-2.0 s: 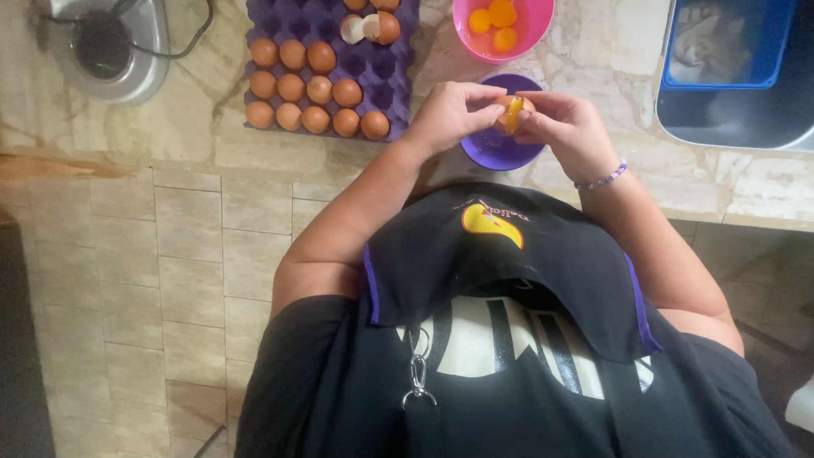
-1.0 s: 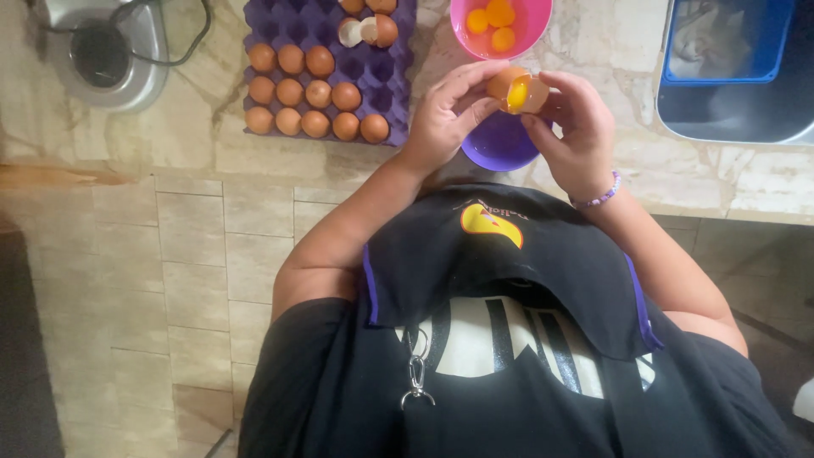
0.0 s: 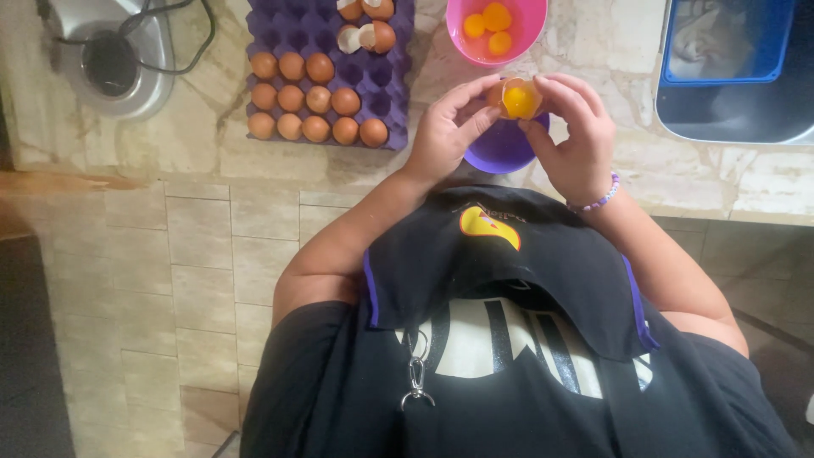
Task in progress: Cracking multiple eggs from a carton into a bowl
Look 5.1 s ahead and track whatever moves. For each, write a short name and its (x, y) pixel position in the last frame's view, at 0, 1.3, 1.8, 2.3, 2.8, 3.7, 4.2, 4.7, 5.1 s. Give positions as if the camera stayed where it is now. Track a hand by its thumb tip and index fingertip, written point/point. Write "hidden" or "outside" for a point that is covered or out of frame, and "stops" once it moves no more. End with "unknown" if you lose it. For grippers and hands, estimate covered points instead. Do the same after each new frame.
brown egg: (516, 98) (511, 99) (508, 94) (500, 77) (477, 4) (372, 26) (352, 8) stops
brown egg: (373, 132) (373, 132) (373, 132) (373, 132) (369, 131) (363, 128) (378, 110) (605, 92) (605, 71)
left hand: (499, 112)/(500, 80) (481, 120)/(476, 82) (480, 107)/(481, 76) (481, 87)/(489, 56) (469, 8)/outside (375, 107)/(365, 86) (404, 128)/(393, 88) (472, 140)/(469, 107) (473, 158)/(468, 151)
right hand: (528, 117)/(539, 82) (530, 123)/(548, 83) (518, 117)/(530, 81) (562, 95)/(568, 71) (551, 104)/(564, 70) (374, 52)/(357, 14) (391, 103)/(375, 82) (593, 107)/(619, 68) (588, 88)/(616, 49)

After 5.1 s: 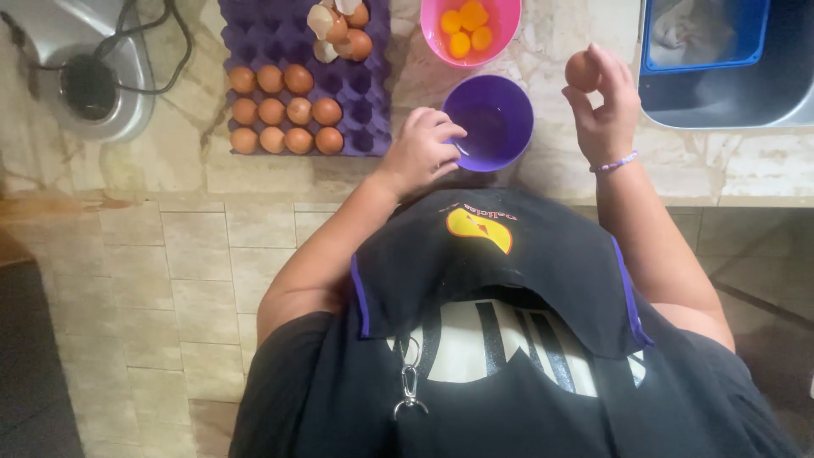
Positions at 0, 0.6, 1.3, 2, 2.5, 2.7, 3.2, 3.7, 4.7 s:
brown egg: (582, 71) (505, 87) (500, 73) (508, 75) (502, 72) (501, 73) (507, 75) (504, 71) (472, 67)
purple plastic bowl: (487, 122) (485, 102) stops
left hand: (459, 165)/(453, 158) (486, 103)/(484, 76) (501, 86)/(499, 48) (488, 74)/(498, 52) (480, 74)/(488, 42) (485, 75)/(490, 41) (495, 85)/(505, 47) (477, 77)/(486, 37) (469, 73)/(471, 40)
right hand: (568, 88)/(592, 49) (520, 75)/(506, 69) (509, 90)/(500, 56) (519, 75)/(505, 63) (520, 90)/(523, 53) (513, 103)/(520, 56) (512, 107)/(520, 59) (521, 104)/(532, 55) (591, 63)/(573, 47)

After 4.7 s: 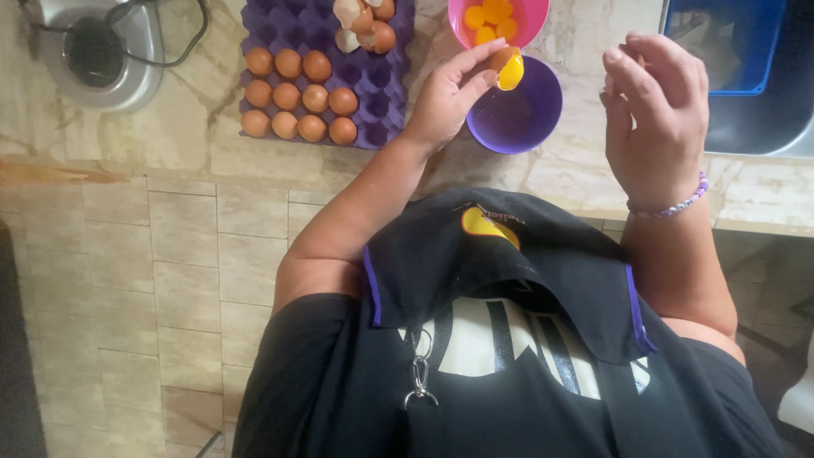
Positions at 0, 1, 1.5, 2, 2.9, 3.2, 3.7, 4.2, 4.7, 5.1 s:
brown egg: (507, 67) (525, 74) (529, 67) (535, 72) outside (541, 71) (338, 27) (319, 26) stops
brown egg: (342, 100) (342, 100) (342, 100) (342, 100) (342, 100) (342, 100) (342, 100) (443, 71) (579, 32) (599, 83)
left hand: (497, 74)/(502, 42) (486, 89)/(494, 55) (495, 73)/(498, 45) (508, 76)/(518, 48) (487, 6)/outside outside/(392, 4) (303, 17)/(298, 39) (302, 56)/(301, 40) (342, 77)/(343, 59) (442, 99)/(451, 86)
right hand: (625, 76)/(611, 57) (550, 101)/(566, 53) (558, 96)/(564, 43) (550, 92)/(560, 45) (567, 98)/(575, 59) (536, 90)/(546, 52) (340, 32)/(330, 25) (353, 103)/(334, 96) (567, 55)/(592, 16) (598, 105)/(608, 64)

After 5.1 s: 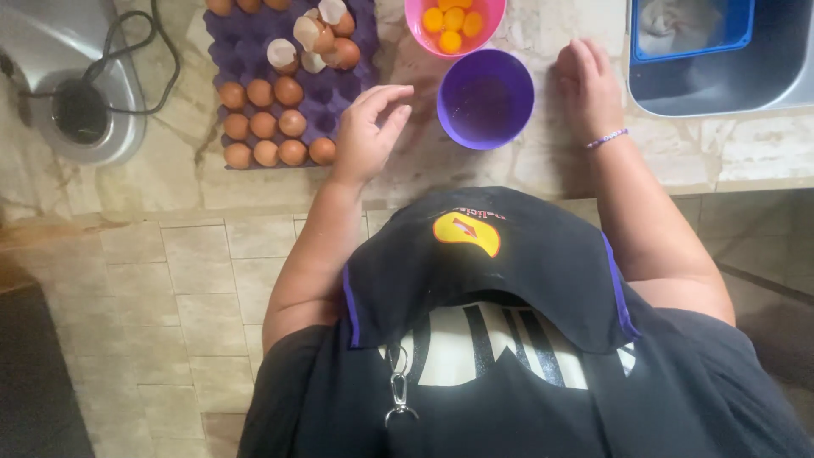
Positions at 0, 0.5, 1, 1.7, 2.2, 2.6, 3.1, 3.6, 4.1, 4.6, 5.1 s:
brown egg: (568, 61) (506, 67) (498, 66) (500, 68) (502, 69) (498, 71) (500, 69) (489, 73) (485, 67) (499, 70) (514, 63)
left hand: (405, 107)/(412, 92) (494, 76)/(506, 43) (494, 79)/(491, 44) (494, 76)/(481, 76) (493, 70)/(496, 40) (480, 66)/(487, 37) (477, 72)/(485, 43) (468, 71)/(476, 44) (465, 67)/(468, 34) (481, 75)/(487, 40) (466, 86)/(452, 38)
right hand: (571, 83)/(573, 41) (510, 78)/(503, 54) (495, 80)/(498, 47) (501, 85)/(492, 49) (507, 85)/(498, 47) (505, 91)/(502, 48) (507, 89)/(512, 41) (520, 92)/(508, 46) (519, 93)/(518, 48) (504, 95)/(518, 52) (524, 83)/(528, 37)

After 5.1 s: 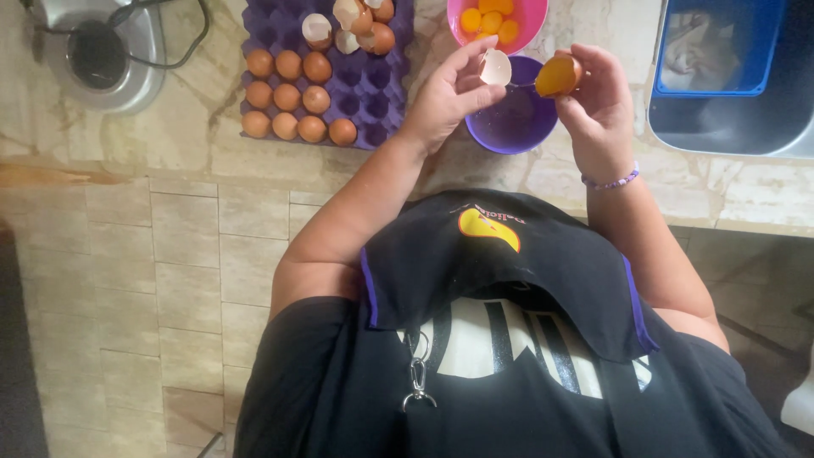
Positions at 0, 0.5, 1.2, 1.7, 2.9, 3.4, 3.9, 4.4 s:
brown egg: (557, 75) (526, 79) (508, 69) (531, 76) (379, 75) stops
left hand: (501, 92)/(495, 43) (511, 101)/(518, 54) (505, 94)/(512, 42) (513, 91)/(530, 42) (391, 89)/(366, 48) (324, 74)/(326, 55) (314, 73)/(313, 59) (316, 78)/(313, 61)
right hand: (560, 97)/(573, 53) (542, 100)/(550, 52) (645, 82)/(608, 75) (539, 103)/(559, 62) (477, 34)/(467, 21) (386, 83)/(372, 62) (450, 111)/(437, 92) (498, 128)/(494, 111)

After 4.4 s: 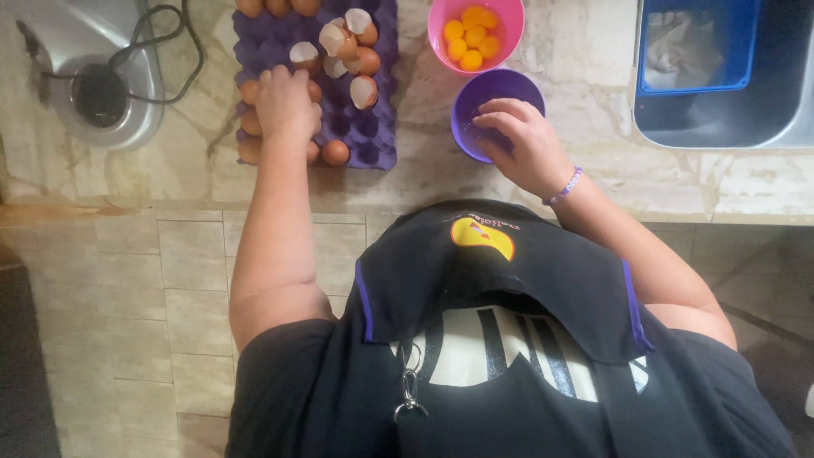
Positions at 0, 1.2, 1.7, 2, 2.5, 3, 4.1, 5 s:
brown egg: (310, 90) (585, 93) (533, 90) (514, 93) (507, 94) (508, 95) (508, 100) (518, 88)
left hand: (308, 102)/(303, 86) (479, 161)/(483, 124) (511, 99)/(531, 58) (509, 106)/(512, 71) (501, 103)/(504, 71) (503, 103)/(508, 76) (482, 93)/(500, 84) (500, 103)/(500, 67)
right hand: (483, 138)/(478, 123) (578, 110)/(587, 74) (549, 92)/(541, 72) (511, 112)/(515, 74) (509, 108)/(509, 80) (510, 108)/(507, 85) (534, 91)/(521, 88) (522, 113)/(539, 73)

